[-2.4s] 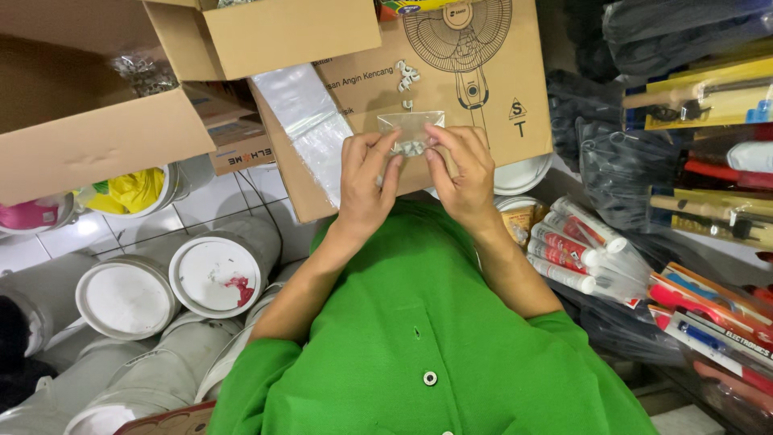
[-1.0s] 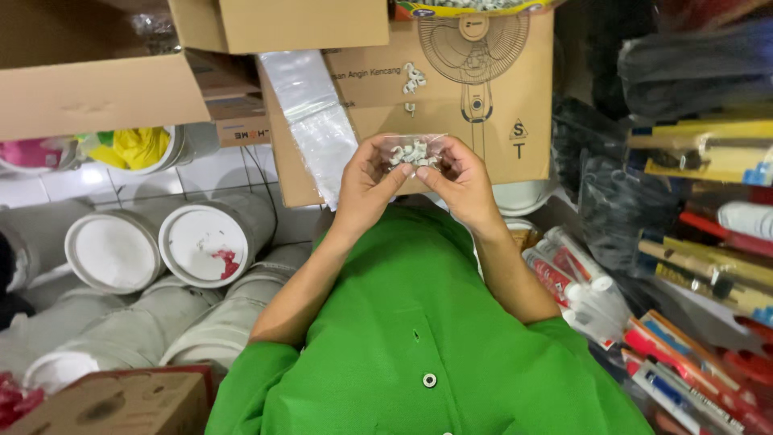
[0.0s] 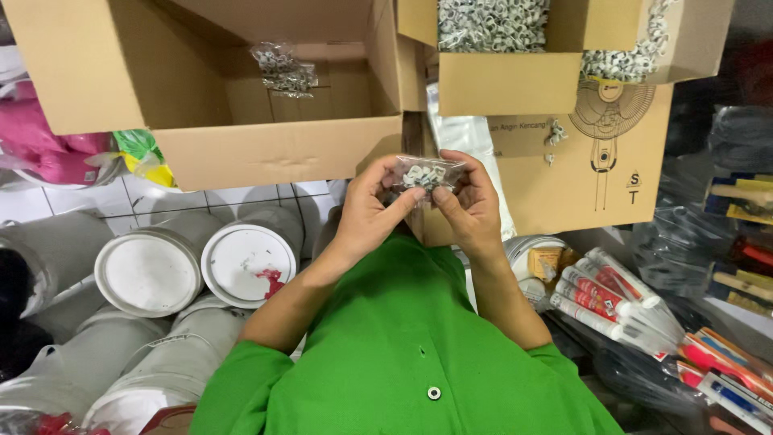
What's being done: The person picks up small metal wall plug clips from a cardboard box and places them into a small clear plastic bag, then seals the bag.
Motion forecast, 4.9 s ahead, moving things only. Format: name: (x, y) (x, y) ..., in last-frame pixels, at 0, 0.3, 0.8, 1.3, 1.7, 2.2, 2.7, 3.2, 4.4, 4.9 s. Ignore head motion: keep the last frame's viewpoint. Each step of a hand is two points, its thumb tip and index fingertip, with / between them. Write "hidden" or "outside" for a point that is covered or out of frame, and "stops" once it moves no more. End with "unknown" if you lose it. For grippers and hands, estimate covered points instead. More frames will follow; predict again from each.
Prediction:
filled clear bag of clips: (425, 176) (390, 163) (349, 115) (297, 72) (275, 57) (285, 64) (318, 95) (321, 103) (303, 76) (303, 76)
left hand: (419, 192)/(414, 163) (384, 179)/(375, 149) (284, 131)/(275, 83) (220, 101)/(204, 55) (218, 101)/(200, 55) (222, 105)/(207, 84) (247, 156)/(231, 146) (245, 155)/(229, 145) (259, 128)/(265, 80) (439, 224)/(463, 193)
right hand: (437, 191)/(445, 156) (403, 174)/(402, 146) (361, 118)/(364, 97) (312, 69)/(317, 51) (279, 50)/(286, 16) (287, 55)/(284, 40) (320, 84)/(313, 75) (327, 91)/(322, 88) (325, 127)/(321, 90) (492, 186)/(498, 172)

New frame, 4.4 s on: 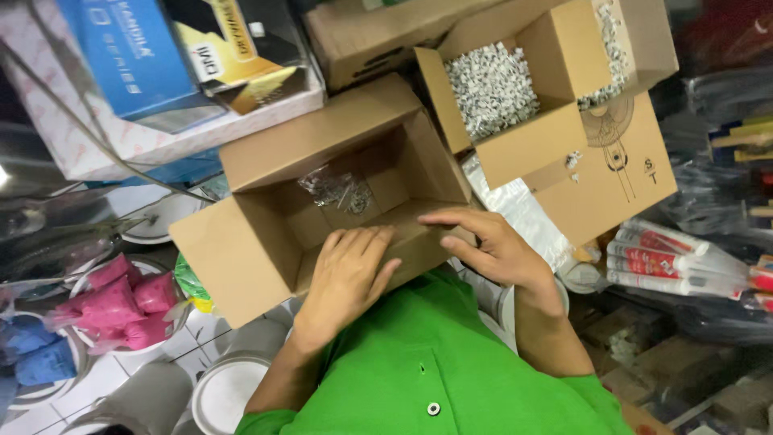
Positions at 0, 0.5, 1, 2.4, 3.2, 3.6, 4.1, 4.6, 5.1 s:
small clear plastic bag: hidden hidden (531, 228) (596, 211) (601, 187) (605, 191) (620, 193) (615, 192) (613, 190)
left hand: (396, 263)/(390, 228) (535, 271)/(547, 242) (533, 230)/(534, 204) (604, 223)/(600, 203) (586, 200)/(583, 202) (625, 200)/(611, 162) (625, 205)/(635, 169) (610, 197)/(624, 165) (607, 194)/(619, 165)
right hand: (444, 243)/(429, 217) (560, 223)/(560, 210) (566, 249)/(572, 237) (618, 195)/(622, 191) (633, 179)/(628, 171) (632, 178)/(636, 178) (633, 194)/(635, 191) (639, 191)/(637, 182) (637, 187)/(642, 182)

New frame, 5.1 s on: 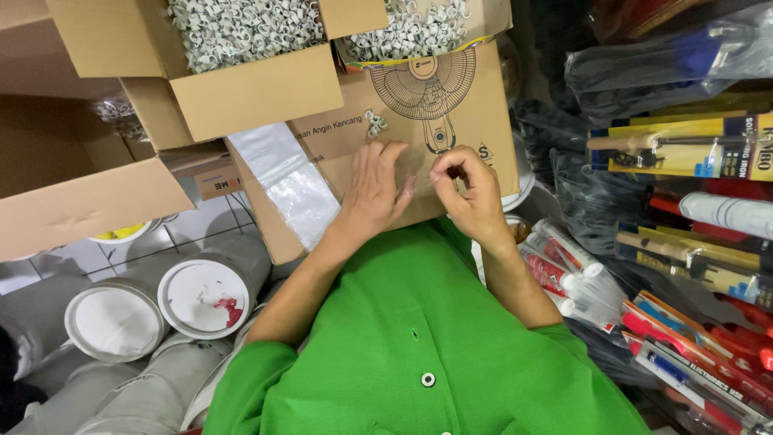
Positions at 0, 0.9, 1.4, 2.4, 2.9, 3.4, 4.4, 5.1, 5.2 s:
small clear plastic bag: (405, 174) (411, 179) (414, 196) (387, 162) (394, 129) (391, 122) (395, 123) (391, 123) (389, 125)
handful of white clips: hidden hidden hidden hidden (428, 19) (416, 23) (400, 40) (411, 4) (406, 18)
left hand: (412, 179)/(403, 142) (411, 190)/(413, 147) (422, 203)/(427, 153) (398, 167)/(385, 136) (410, 135)/(389, 102) (409, 125)/(384, 95) (411, 124)/(390, 91) (410, 128)/(388, 95) (408, 129)/(385, 96)
right hand: (436, 175)/(439, 169) (436, 186)/(428, 176) (432, 199)/(415, 188) (429, 168)/(421, 150) (450, 101)/(449, 67) (423, 31)/outside (392, 62)/(393, 33) (408, 16)/outside (414, 35)/(405, 15)

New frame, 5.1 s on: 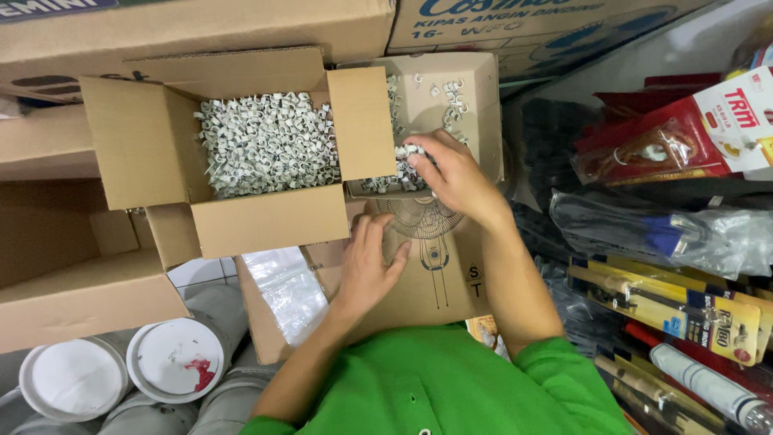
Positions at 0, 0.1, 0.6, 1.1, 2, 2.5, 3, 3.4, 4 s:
small clear plastic bag: (389, 240) (386, 243) (368, 265) (368, 275) (366, 277) (373, 275) stops
handful of white clips: (417, 155) (411, 170) (397, 225) (392, 231) (394, 241) stops
small white clip: hidden hidden hidden hidden hidden (414, 258) (419, 267) (392, 289) hidden
left hand: (406, 246)/(389, 215) (404, 248)/(386, 217) (385, 269)/(369, 241) (384, 278)/(367, 250) (378, 282)/(366, 255) (387, 280)/(373, 249) stops
right hand: (413, 160)/(409, 142) (417, 181)/(411, 162) (390, 239)/(387, 218) (391, 265)/(379, 229) (414, 271)/(422, 249) (408, 265)/(415, 253) (420, 273)/(423, 263) (394, 295)/(394, 284) (446, 254)/(448, 238)

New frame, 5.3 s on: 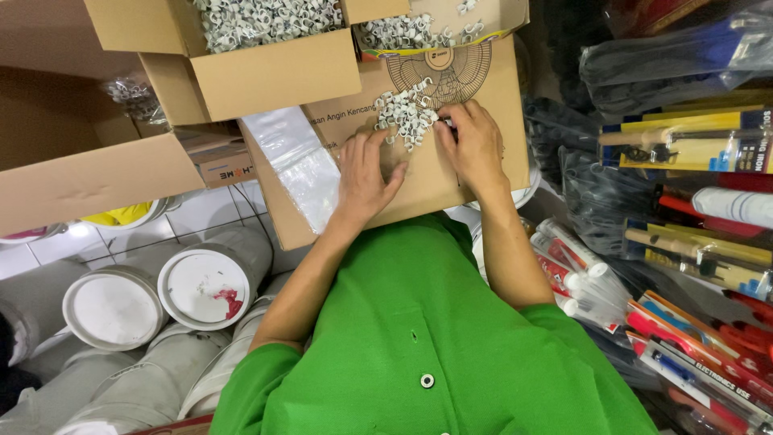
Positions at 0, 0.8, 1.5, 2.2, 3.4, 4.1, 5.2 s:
small white clip: hidden hidden hidden (425, 108) (447, 120) (405, 146) hidden
right hand: (438, 125)/(442, 114) (438, 130)/(441, 118) (439, 114)/(430, 92) (433, 115)/(429, 101) (450, 124)/(451, 115) (416, 146)/(408, 134) (410, 165)/(412, 152)

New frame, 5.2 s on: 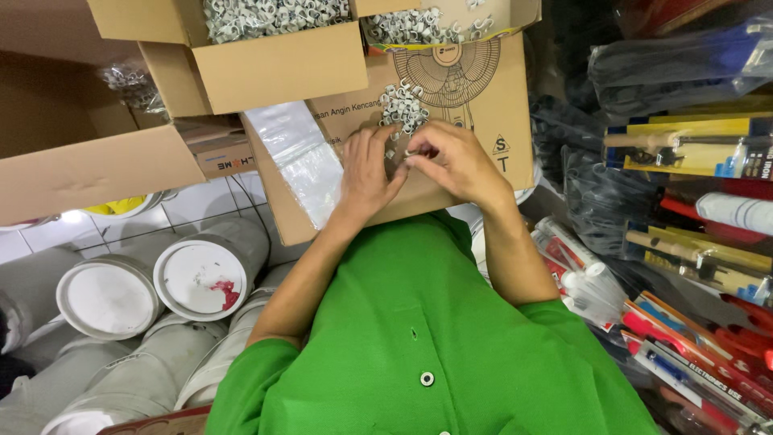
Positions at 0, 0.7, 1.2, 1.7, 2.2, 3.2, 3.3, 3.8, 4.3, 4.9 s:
small white clip: hidden hidden hidden hidden (427, 123) (442, 122) (444, 121) (395, 159) hidden hidden
small white clip: hidden hidden hidden hidden hidden hidden hidden hidden (418, 132) (402, 155)
right hand: (411, 161)/(414, 148) (430, 134)/(431, 117) (436, 138)/(439, 128) (436, 133)/(431, 119) (423, 133)/(429, 116) (442, 128)/(442, 115) (443, 126)/(444, 115) (412, 159)/(410, 147) (428, 138)/(422, 123) (411, 163)/(410, 148)

